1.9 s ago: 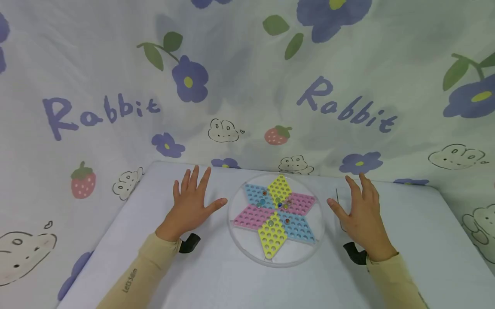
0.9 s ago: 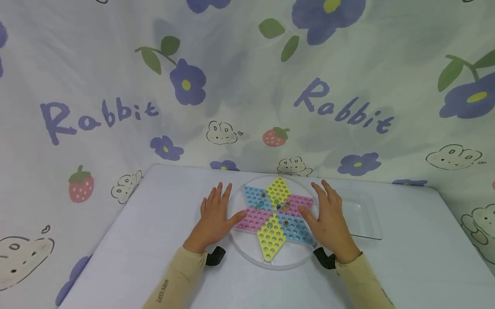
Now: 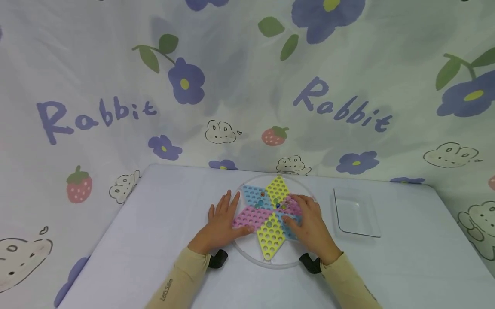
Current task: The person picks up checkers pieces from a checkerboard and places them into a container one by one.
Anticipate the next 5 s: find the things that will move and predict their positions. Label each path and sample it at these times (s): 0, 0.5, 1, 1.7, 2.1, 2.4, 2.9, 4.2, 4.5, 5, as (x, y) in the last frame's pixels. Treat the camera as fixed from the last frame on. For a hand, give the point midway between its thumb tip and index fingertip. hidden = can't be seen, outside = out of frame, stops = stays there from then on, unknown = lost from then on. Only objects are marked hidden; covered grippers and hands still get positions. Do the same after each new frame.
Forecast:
red glass marble: (286, 222) (286, 222) (286, 222) (286, 222) (287, 220) (288, 218) (294, 213) (311, 202) (320, 199) (331, 197)
left hand: (236, 211) (238, 216) (236, 224) unknown
right hand: (279, 207) (276, 218) (275, 225) (278, 225) (278, 224) (280, 220) (285, 215) (304, 204) (313, 200) (324, 197)

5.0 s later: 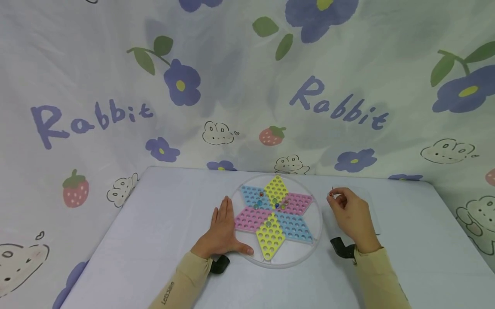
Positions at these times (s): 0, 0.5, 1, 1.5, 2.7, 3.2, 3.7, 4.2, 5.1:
red glass marble: (329, 196) (337, 196) (339, 198) (338, 203) hidden hidden (356, 233) stops
right hand: (323, 196) (332, 196) (333, 198) (332, 204) (330, 197) (321, 198) (307, 202) (296, 206) (274, 214)

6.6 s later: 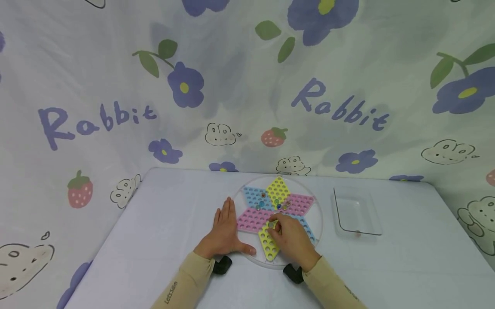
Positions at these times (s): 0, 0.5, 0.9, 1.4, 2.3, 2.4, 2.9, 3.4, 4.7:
pale blue glass marble: (271, 225) (271, 225) (271, 225) (271, 224) (278, 220) (280, 219) (285, 216) (295, 211) (326, 202)
right hand: (260, 227) (262, 227) (262, 227) (262, 226) (270, 223) (272, 222) (277, 219) (288, 213) (319, 204)

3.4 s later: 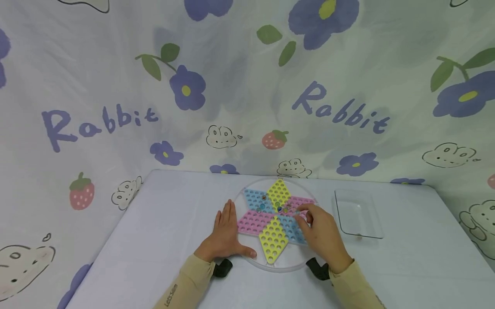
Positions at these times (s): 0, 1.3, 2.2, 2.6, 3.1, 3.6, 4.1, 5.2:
pale blue glass marble: (296, 214) (327, 204) (340, 207) (343, 208) (343, 210) hidden hidden hidden
right hand: (289, 216) (320, 207) (335, 207) (338, 209) (338, 211) (338, 210) (333, 207) (295, 207)

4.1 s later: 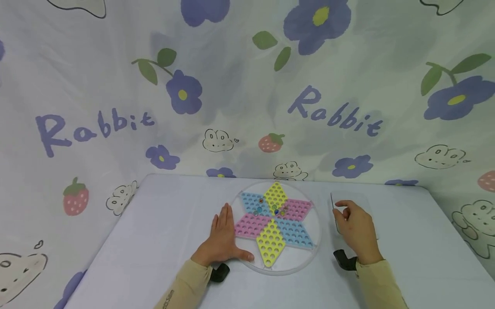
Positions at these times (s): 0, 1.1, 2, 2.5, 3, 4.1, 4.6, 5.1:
right hand: (329, 209) (292, 209) (278, 207) (274, 212) (274, 214) (274, 213) (275, 211) (277, 209)

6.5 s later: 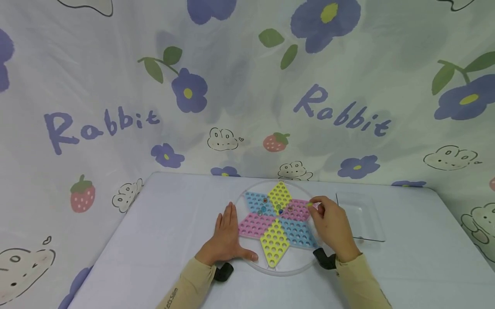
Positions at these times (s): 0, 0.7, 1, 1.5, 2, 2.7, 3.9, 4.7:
yellow glass marble: (310, 204) (324, 202) (328, 201) (336, 202) (341, 204) (342, 206) (366, 236) hidden
right hand: (304, 206) (318, 202) (323, 202) (330, 203) (335, 203) (336, 207) (318, 203) (297, 202)

